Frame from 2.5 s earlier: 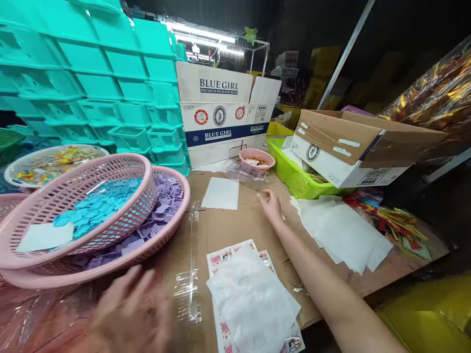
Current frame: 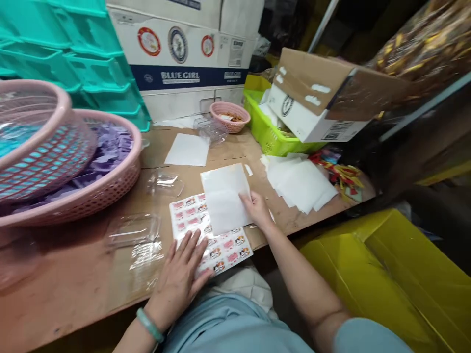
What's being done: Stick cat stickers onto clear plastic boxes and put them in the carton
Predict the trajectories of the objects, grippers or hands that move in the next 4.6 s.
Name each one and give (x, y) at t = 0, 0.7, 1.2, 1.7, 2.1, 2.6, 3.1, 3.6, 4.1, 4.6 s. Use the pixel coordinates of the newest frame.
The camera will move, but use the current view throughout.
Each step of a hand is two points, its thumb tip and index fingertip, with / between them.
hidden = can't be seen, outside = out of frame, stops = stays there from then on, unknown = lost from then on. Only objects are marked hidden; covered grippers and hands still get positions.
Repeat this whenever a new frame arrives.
clear plastic box: (133, 229) (133, 229) (133, 229) (133, 229) (133, 229) (133, 229) (133, 229) (133, 229) (136, 227) (192, 236)
white backing paper: (227, 197) (296, 184) stops
cat sticker sheet: (210, 233) (211, 228) (209, 233) (210, 231) (211, 223) (212, 221) (208, 229) (196, 233) stops
small cat sticker: hidden hidden hidden (202, 263) (206, 247) (214, 244) (247, 212) (209, 219) (192, 218) (192, 226)
left hand: (207, 268)/(209, 239) (180, 245)/(179, 236) (185, 253)/(188, 254) (196, 264)/(199, 278) (213, 249)/(214, 256) (218, 245)/(219, 253) (192, 264)/(189, 268) (180, 250)/(189, 254) (126, 241)/(124, 215) (189, 257)/(191, 224)
right hand: (242, 193)/(240, 197) (215, 267)/(204, 246) (218, 269)/(208, 267) (220, 271)/(207, 269) (217, 259)/(210, 249) (220, 253)/(213, 246) (255, 210)/(253, 209) (200, 234)/(201, 209) (194, 212)/(199, 215) (196, 219)/(202, 221)

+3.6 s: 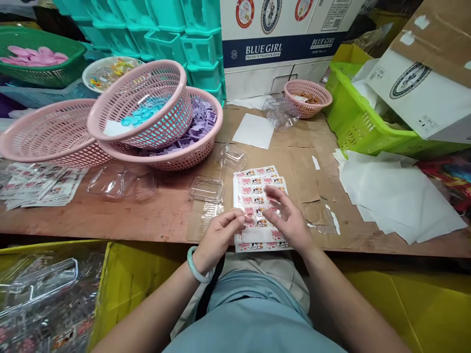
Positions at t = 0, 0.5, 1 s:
clear plastic box: (206, 188) (208, 188) (248, 211)
small cat sticker: (273, 201) (259, 195) (258, 202)
left hand: (246, 219)/(250, 225) (204, 196)/(206, 176) (249, 228)/(253, 200)
right hand: (263, 212)/(265, 190) (264, 190)/(264, 194) (264, 197)/(266, 201)

